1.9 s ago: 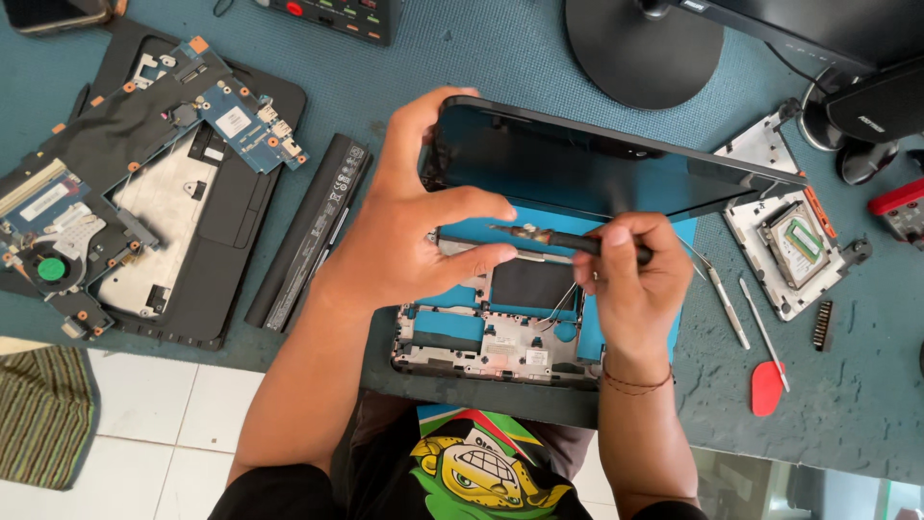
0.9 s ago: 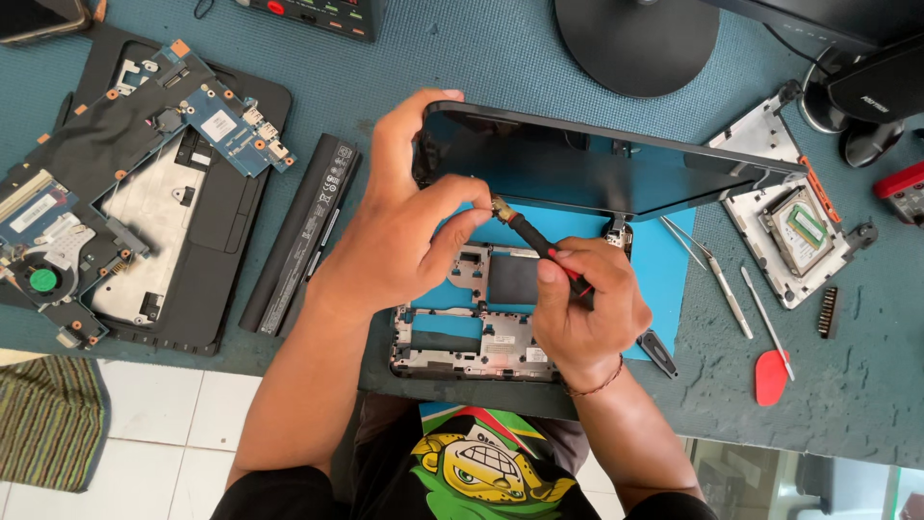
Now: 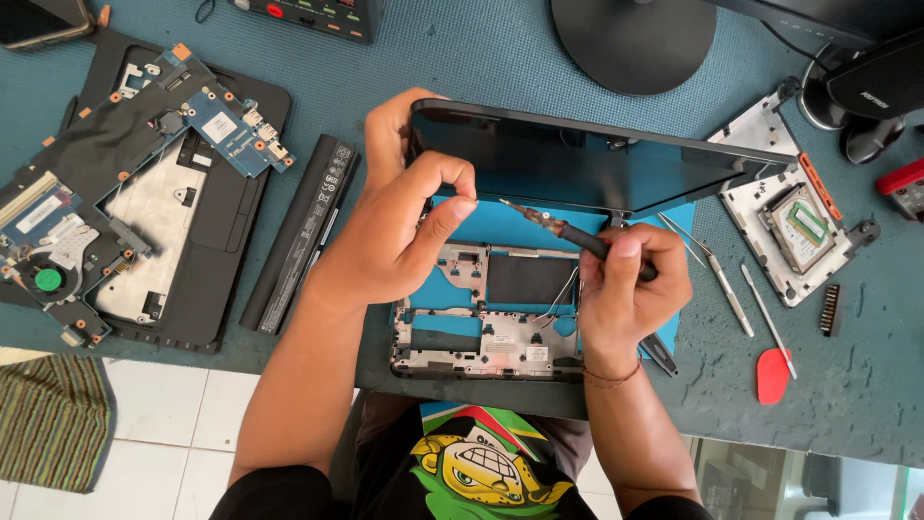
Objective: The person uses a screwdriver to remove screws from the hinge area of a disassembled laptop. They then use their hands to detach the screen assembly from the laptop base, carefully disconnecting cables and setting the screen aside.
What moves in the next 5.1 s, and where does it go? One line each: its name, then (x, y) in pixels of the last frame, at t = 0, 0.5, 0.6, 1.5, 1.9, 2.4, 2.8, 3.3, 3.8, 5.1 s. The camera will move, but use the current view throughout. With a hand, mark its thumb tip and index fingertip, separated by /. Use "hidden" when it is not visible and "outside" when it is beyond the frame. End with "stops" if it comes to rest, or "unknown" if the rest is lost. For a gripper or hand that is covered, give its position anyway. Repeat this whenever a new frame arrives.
black and red screwdriver: (577, 237) (559, 241) (559, 240) (567, 239) (570, 247) (579, 240) (507, 239) (461, 221) hidden (427, 223)
black laptop shell with hinged screen: (537, 202) (539, 200) (539, 199) (542, 199) (537, 198) (533, 201) (524, 209) (511, 199) (488, 195) (489, 193)
left hand: (462, 198)/(473, 199) (476, 201)/(489, 203) (479, 200)/(490, 205) (483, 200)/(488, 212) (481, 207)/(485, 215) (482, 216)/(482, 226) (442, 177)/(446, 185) (411, 175)/(436, 181) (403, 174)/(405, 176) (388, 171)/(396, 164)
right hand: (631, 237)/(617, 249) (604, 241)/(591, 243) (601, 240)/(589, 240) (617, 236)/(601, 243) (616, 242)/(607, 244) (602, 237)/(611, 235) (505, 249)/(527, 232) (452, 230)/(462, 210) (428, 211)/(447, 195) (445, 232)/(447, 204)

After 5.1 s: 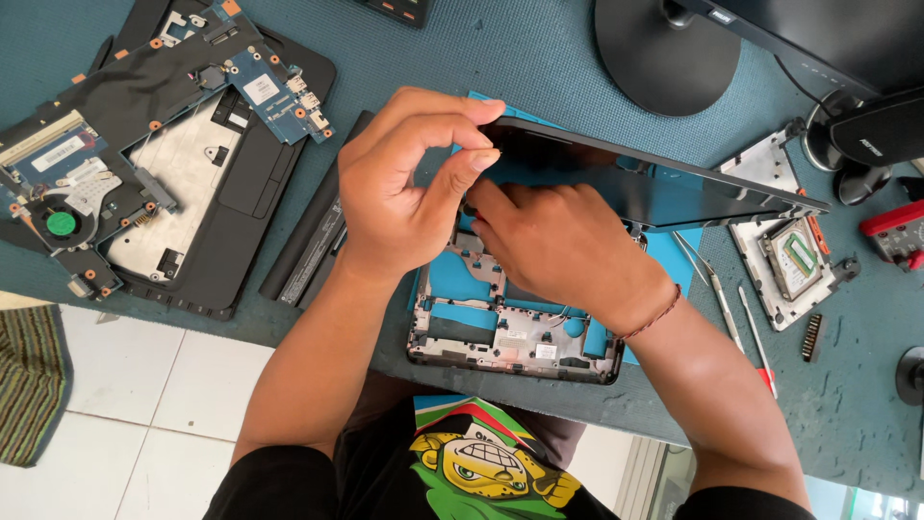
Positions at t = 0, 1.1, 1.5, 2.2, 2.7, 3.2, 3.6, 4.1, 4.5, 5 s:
black and red screwdriver: (469, 211) (474, 196) (473, 207) (472, 210) (473, 207) (477, 205) (482, 203) (481, 201) (481, 211) (512, 213)
left hand: (482, 147)/(483, 143) (482, 138)/(475, 146) (477, 137)/(475, 139) (476, 134)/(477, 140) (475, 133)/(474, 133) (471, 120)/(474, 122) stops
right hand: (486, 222)/(492, 195) (471, 204)/(498, 165) (475, 217)/(494, 174) (483, 222)/(490, 192) (475, 218)/(496, 183) (472, 212)/(498, 192) (482, 213)/(504, 191) (469, 208)/(503, 200) (479, 224)/(504, 205) (499, 214)/(527, 207)

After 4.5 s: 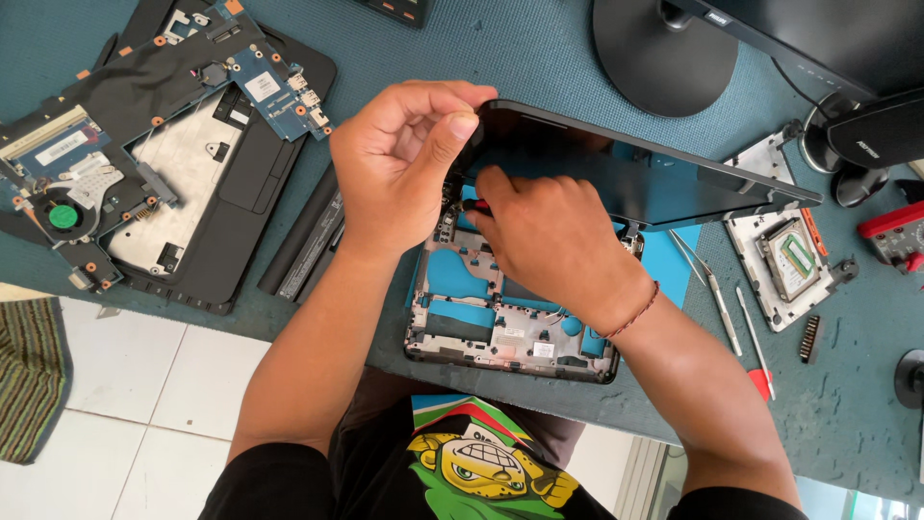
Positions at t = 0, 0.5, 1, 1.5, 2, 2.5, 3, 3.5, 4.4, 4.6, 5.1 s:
black and red screwdriver: (478, 207) (508, 207) (714, 317) (679, 284) hidden hidden hidden hidden hidden hidden hidden
black laptop shell with hinged screen: (580, 175) (570, 179) (587, 192) (592, 194) (609, 204) (596, 182) (587, 183) (582, 184) stops
left hand: (466, 115)/(466, 116) (466, 112)/(465, 114) (478, 110)/(464, 106) (472, 98)/(444, 89) (455, 72)/(438, 66) (452, 144)/(473, 135) (446, 163)/(462, 149) (463, 166)/(464, 149) (478, 174)/(451, 166) (476, 173)/(455, 165) (475, 173)/(469, 159)
right hand: (475, 219)/(500, 200) (495, 208)/(523, 201) (721, 320)/(707, 296) (675, 297)/(683, 273) (679, 220)/(685, 209) (685, 230)/(700, 214) (666, 233)/(696, 209) (653, 248)/(716, 197) (647, 250)/(703, 192) (647, 252)/(699, 198) (643, 253)/(666, 226)

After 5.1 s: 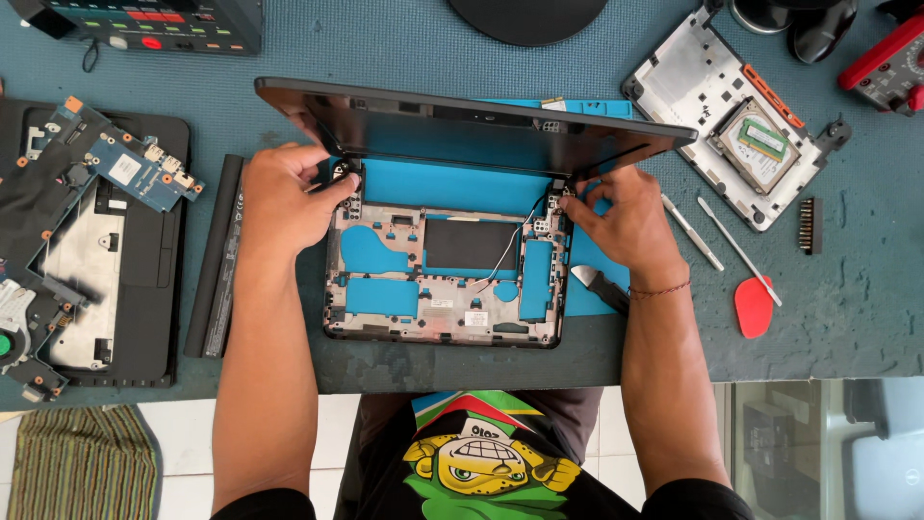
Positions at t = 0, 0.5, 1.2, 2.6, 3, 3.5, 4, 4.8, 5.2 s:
black and red screwdriver: hidden hidden hidden (636, 244) (626, 241) (627, 248) (670, 210) (612, 183) (611, 183)
left hand: (358, 180)/(346, 168) (352, 185)/(309, 189) (315, 252)/(362, 226) (579, 217)/(592, 199) (576, 219)/(585, 198) (574, 221)/(589, 194) (554, 228)/(557, 213) (553, 236)/(555, 211) (551, 237)/(556, 213)
right hand: (570, 199)/(582, 164) (581, 164)/(582, 147) (576, 167)/(580, 158) (612, 246)/(623, 231) (600, 243)/(611, 224) (617, 258)/(626, 228) (671, 212)/(725, 193) (605, 184)/(642, 149) (601, 185)/(637, 146)

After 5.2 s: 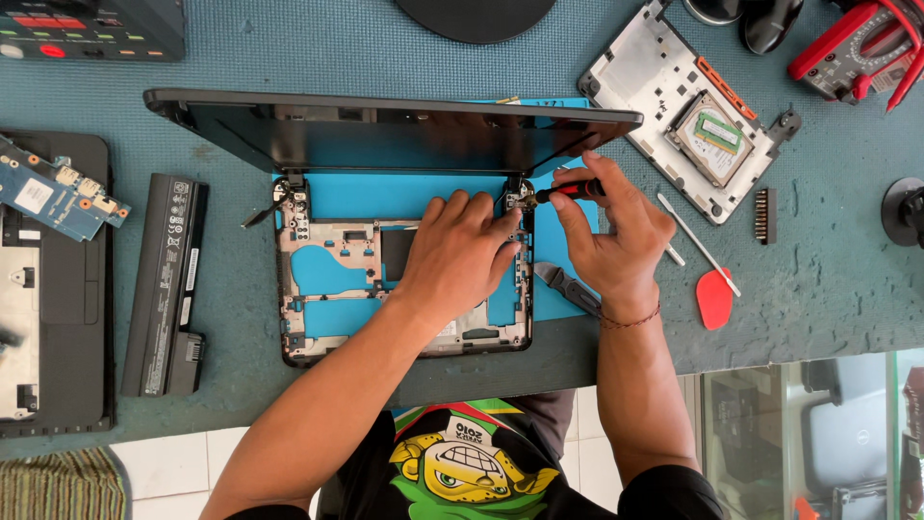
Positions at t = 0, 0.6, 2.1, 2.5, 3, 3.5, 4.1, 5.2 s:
black and red screwdriver: (566, 191) (558, 196) (536, 213) (538, 212) (535, 209) (534, 209) (549, 206) (594, 235)
right hand: (557, 193)/(590, 153) (549, 193)/(576, 154) (551, 204)/(565, 197) (548, 207)/(577, 200) (545, 214)/(570, 203) (546, 222)/(566, 194) (548, 198)/(582, 197) (589, 237)/(601, 243)

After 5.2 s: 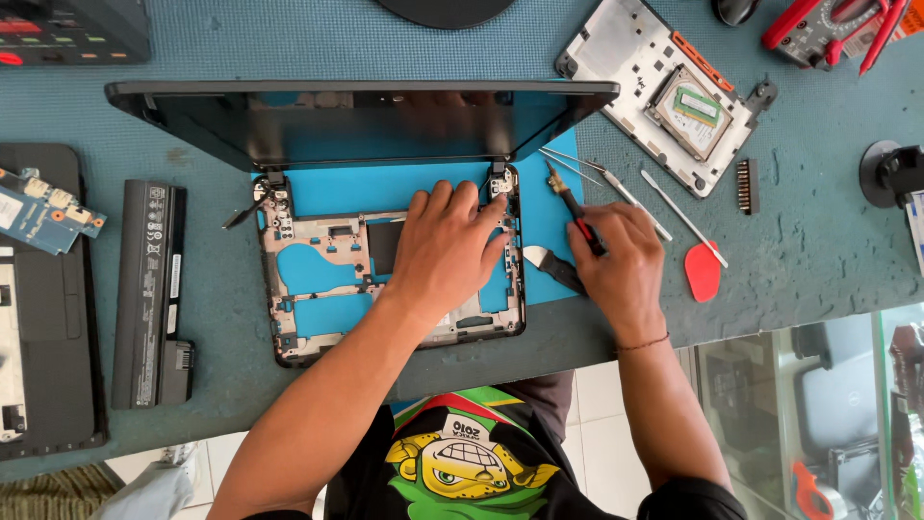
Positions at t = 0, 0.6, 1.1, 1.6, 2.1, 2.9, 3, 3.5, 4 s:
black and red screwdriver: (576, 212) (601, 252) stops
black laptop shell with hinged screen: (385, 163) (389, 163) (387, 161) (394, 162) (385, 162) (361, 192) (355, 190) (348, 215) (423, 239)
left hand: (501, 235)/(501, 201) (523, 242)/(503, 188) (516, 239)/(501, 184) (121, 247)/(119, 188) (258, 194)/(240, 175) (214, 300)/(190, 289) (238, 321)/(218, 311) (259, 388)/(246, 383) (350, 394)/(341, 399)
right hand: (574, 219)/(586, 223) (523, 156)/(518, 125) (520, 146)/(531, 144) (524, 151)/(527, 149) (510, 172)/(513, 123) (459, 150)/(474, 111) (445, 146)/(452, 105) (395, 130)/(369, 53) (411, 127)/(375, 102)

